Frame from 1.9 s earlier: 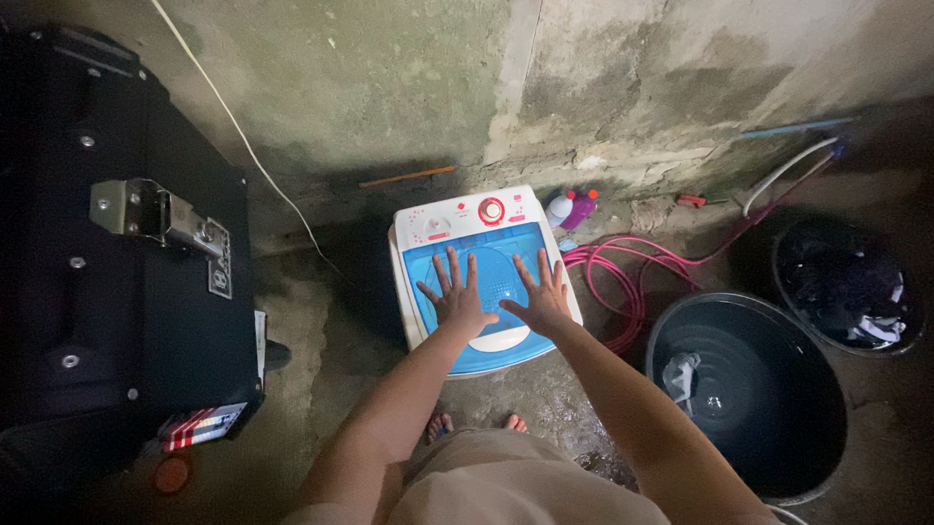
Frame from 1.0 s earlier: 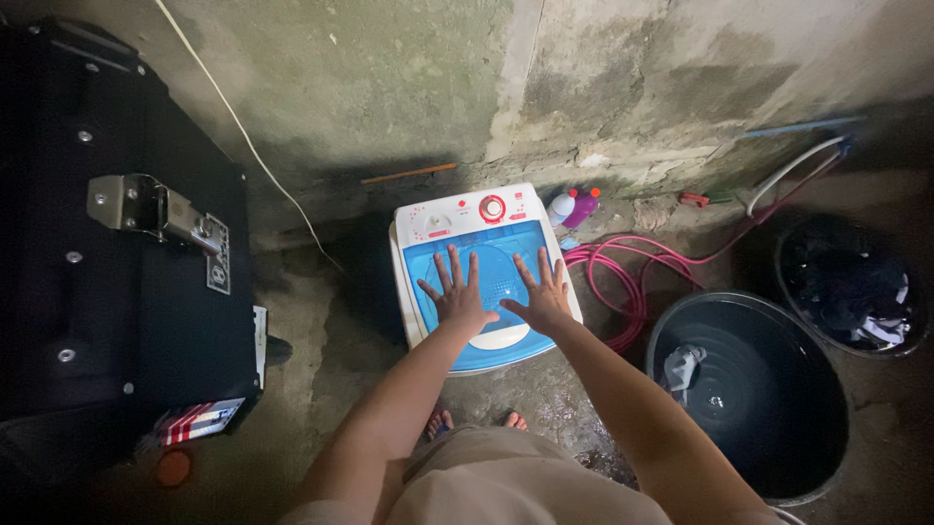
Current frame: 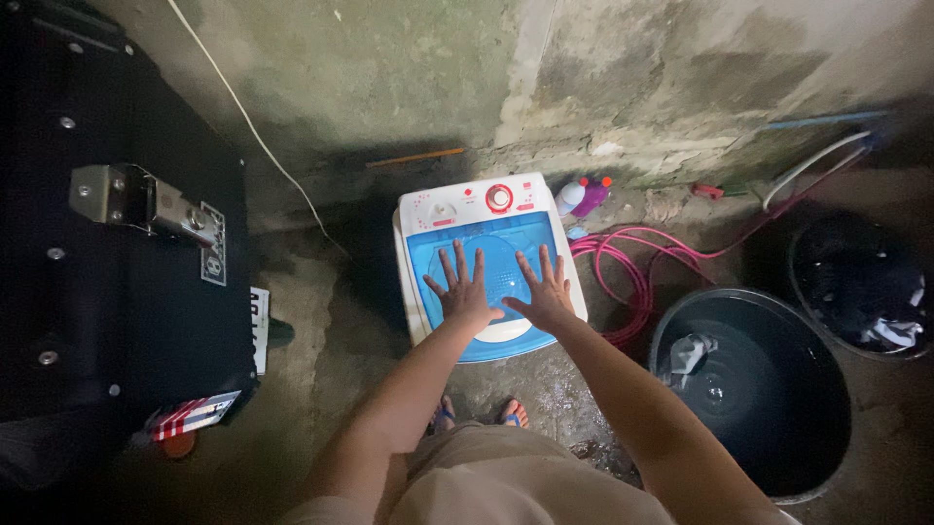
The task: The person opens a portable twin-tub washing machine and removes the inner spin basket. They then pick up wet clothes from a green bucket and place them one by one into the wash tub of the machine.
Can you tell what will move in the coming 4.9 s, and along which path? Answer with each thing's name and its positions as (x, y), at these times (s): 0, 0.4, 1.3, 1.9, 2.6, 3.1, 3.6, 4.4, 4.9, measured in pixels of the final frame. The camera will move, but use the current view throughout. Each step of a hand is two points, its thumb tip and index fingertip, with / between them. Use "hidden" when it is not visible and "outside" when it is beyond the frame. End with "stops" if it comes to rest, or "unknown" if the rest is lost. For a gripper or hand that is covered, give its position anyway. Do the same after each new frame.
translucent blue washer lid: (492, 284) (492, 284) (485, 255) (487, 176) (509, 187) stops
round perforated plastic spin cover: hidden hidden hidden (485, 265) (496, 285) (512, 280) (600, 334) (710, 419) (778, 394)
left hand: (503, 319)/(479, 250) (500, 334)/(475, 269) (479, 329)/(484, 251) (436, 157)/(452, 136) (461, 299)/(441, 276) (459, 276)/(461, 265) (556, 301)/(560, 283) (696, 402)/(700, 376) (586, 316)/(588, 289)
right hand: (502, 306)/(518, 254) (494, 333)/(505, 296) (501, 315)/(492, 264) (518, 179)/(506, 159) (526, 309)/(555, 302) (548, 311)/(575, 306) (635, 383)/(645, 370) (739, 473)/(728, 463) (625, 322)/(644, 314)

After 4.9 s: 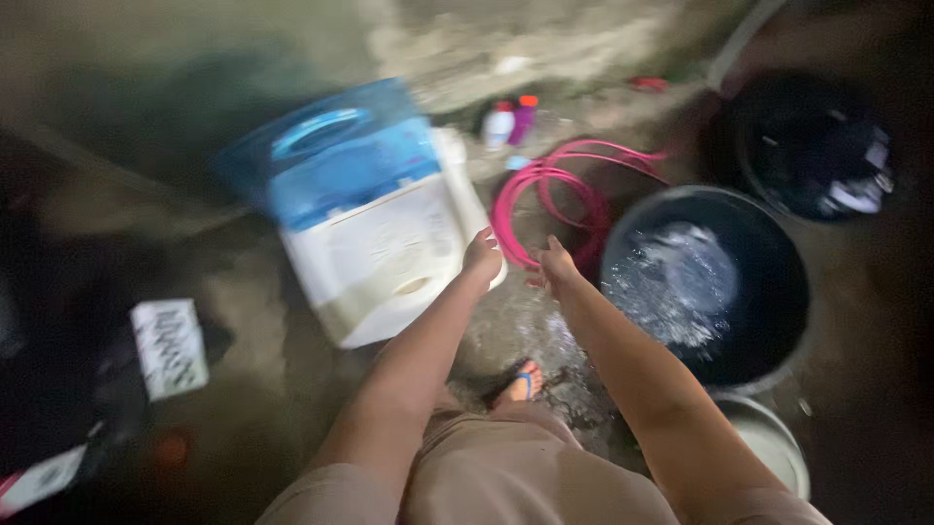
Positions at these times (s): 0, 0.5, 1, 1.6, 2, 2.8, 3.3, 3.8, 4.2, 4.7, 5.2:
white vented inner lid: (391, 255) (408, 237) (389, 231) (382, 191) (381, 185) (373, 175) (392, 191) stops
gray-green plastic basin: (759, 445) (759, 445) (759, 445) (759, 445) (759, 445) (759, 445) (759, 445) (759, 445) (759, 445) (759, 445) (758, 490)
left hand: (492, 256)/(489, 229) (401, 299)/(392, 274) (380, 279)/(354, 255) (372, 227)/(321, 244) (372, 219)/(312, 247) (366, 216)/(305, 242) (419, 234)/(361, 255) (577, 336)/(559, 274) (676, 424)/(664, 381) (708, 447)/(693, 433) (657, 413)/(635, 408)
right hand: (530, 250)/(551, 236) (440, 301)/(429, 280) (434, 263)/(424, 254) (435, 186)/(476, 155) (437, 192)/(477, 150) (427, 184)/(470, 158) (446, 225)/(494, 182) (579, 336)/(653, 342) (672, 463)/(718, 498) outside outside

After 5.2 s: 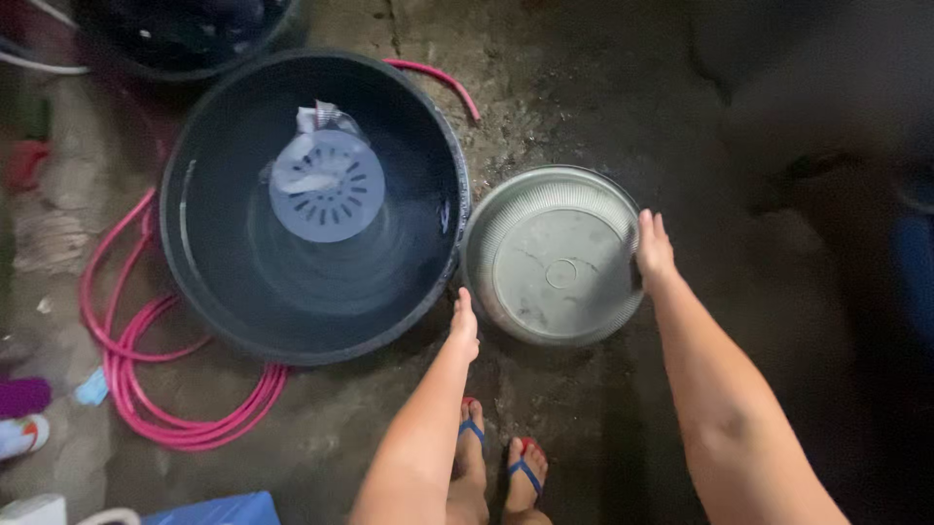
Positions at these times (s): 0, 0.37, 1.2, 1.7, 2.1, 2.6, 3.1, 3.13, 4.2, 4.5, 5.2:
gray-green plastic basin: (555, 257) (562, 259) (655, 364) (650, 332) stops
green laundry bucket: hidden hidden (551, 227) (551, 227) (561, 233) (510, 313) (370, 422) (364, 427) (341, 484) stops
left hand: (462, 290)/(462, 299) (455, 280)/(476, 286) (502, 308)/(485, 308) (513, 291)/(498, 287) (523, 301)/(511, 294) (483, 371)/(481, 363) (368, 489)/(366, 478) (366, 496)/(363, 485) (374, 497)/(332, 440) (373, 463)/(359, 430) (362, 492)/(345, 453)
right hand: (647, 214)/(660, 216) (657, 202)/(646, 218) (724, 348)/(737, 308) (582, 293)/(593, 298) (567, 310)/(560, 311) (527, 381)/(525, 383) (407, 480)/(410, 478) (403, 486)/(406, 484) (384, 470)/(337, 431) (394, 465)/(351, 424) (385, 456)/(380, 426)

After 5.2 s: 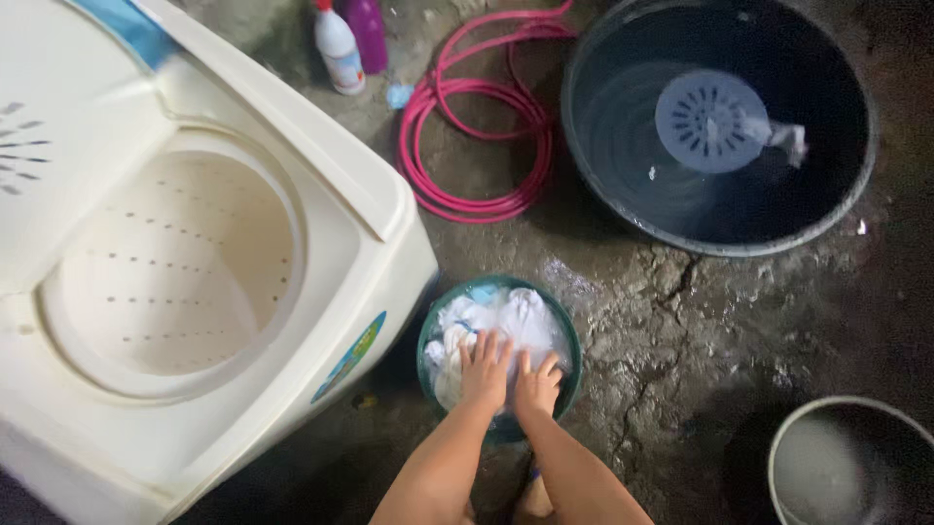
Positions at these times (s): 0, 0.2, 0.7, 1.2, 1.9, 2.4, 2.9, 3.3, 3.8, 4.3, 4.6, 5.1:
large white garment: (528, 332) (526, 336) (527, 335) (526, 348) (537, 357) (537, 361) outside (39, 290) (164, 298) (250, 285) (236, 299) (258, 294)
left hand: (494, 376)/(509, 340) (500, 389)/(506, 356) (516, 391)/(501, 340) (528, 385)/(513, 333) (512, 376)/(514, 316) (521, 394)/(505, 319) outside outside (53, 254)/(90, 236) (154, 292)/(161, 264) (127, 292)/(173, 271) (33, 342)/(54, 329)
right hand: (524, 371)/(538, 348) (544, 334)/(551, 328) (549, 336)/(556, 327) (547, 330)/(549, 320) (557, 377)/(558, 363) (580, 368)/(557, 348) unknown

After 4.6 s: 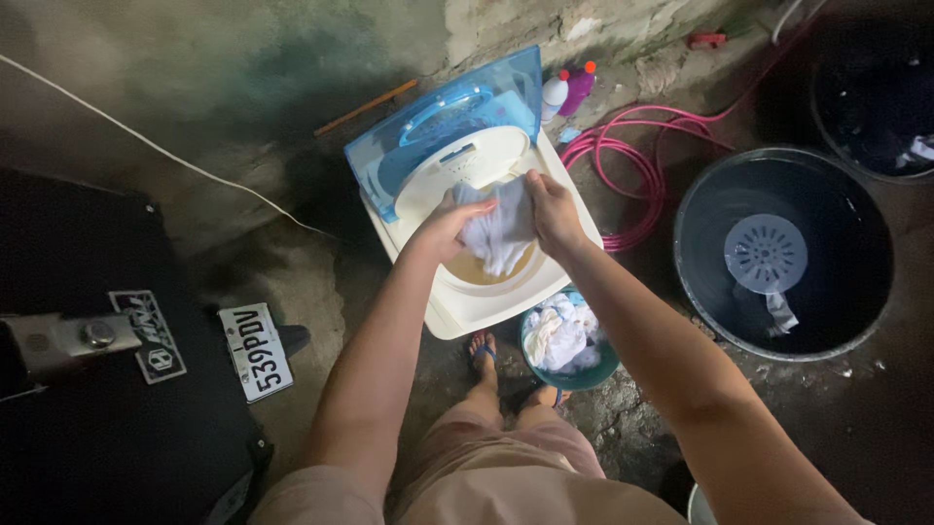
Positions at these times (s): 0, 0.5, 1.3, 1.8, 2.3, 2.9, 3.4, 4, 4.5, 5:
large white garment: (496, 225) (498, 226) (486, 211) (493, 206) (483, 226) (431, 177) (490, 243) stops
small white garment: (563, 344) (563, 344) (563, 344) (563, 344) (563, 344) (563, 344) (563, 344) (563, 344) (563, 344) (556, 320)
left hand: (490, 204)/(497, 200) (447, 207)/(443, 202) (489, 157)/(488, 150) (420, 156)/(420, 143) (459, 210)/(459, 183) (381, 133)/(365, 121) (460, 258)/(465, 248) (576, 290)/(585, 282) (567, 343)/(579, 315) (540, 347)/(566, 314)
right hand: (533, 170)/(516, 179) (546, 156)/(541, 162) (502, 181)/(534, 167) (601, 181)/(596, 178) (513, 205)/(523, 199) (460, 97)/(462, 89) (510, 251)/(496, 249) (598, 296)/(586, 281) (579, 346)/(591, 328) (544, 339)/(571, 325)

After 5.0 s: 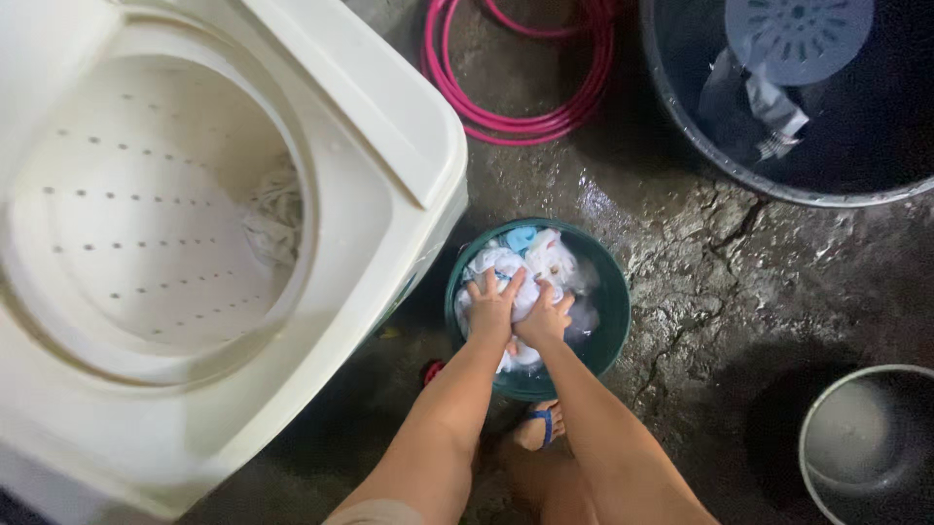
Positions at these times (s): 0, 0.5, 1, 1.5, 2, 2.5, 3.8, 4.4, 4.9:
small white garment: (514, 289) (514, 303) (539, 314) (531, 286) hidden (123, 234) outside outside (194, 263)
left hand: (504, 345)/(523, 276) (508, 289)/(485, 280) (540, 358)/(531, 292) (589, 434)/(480, 238) unknown
right hand: (508, 326)/(542, 283) (506, 325)/(530, 295) (547, 336)/(549, 307) (534, 411)/(518, 286) unknown

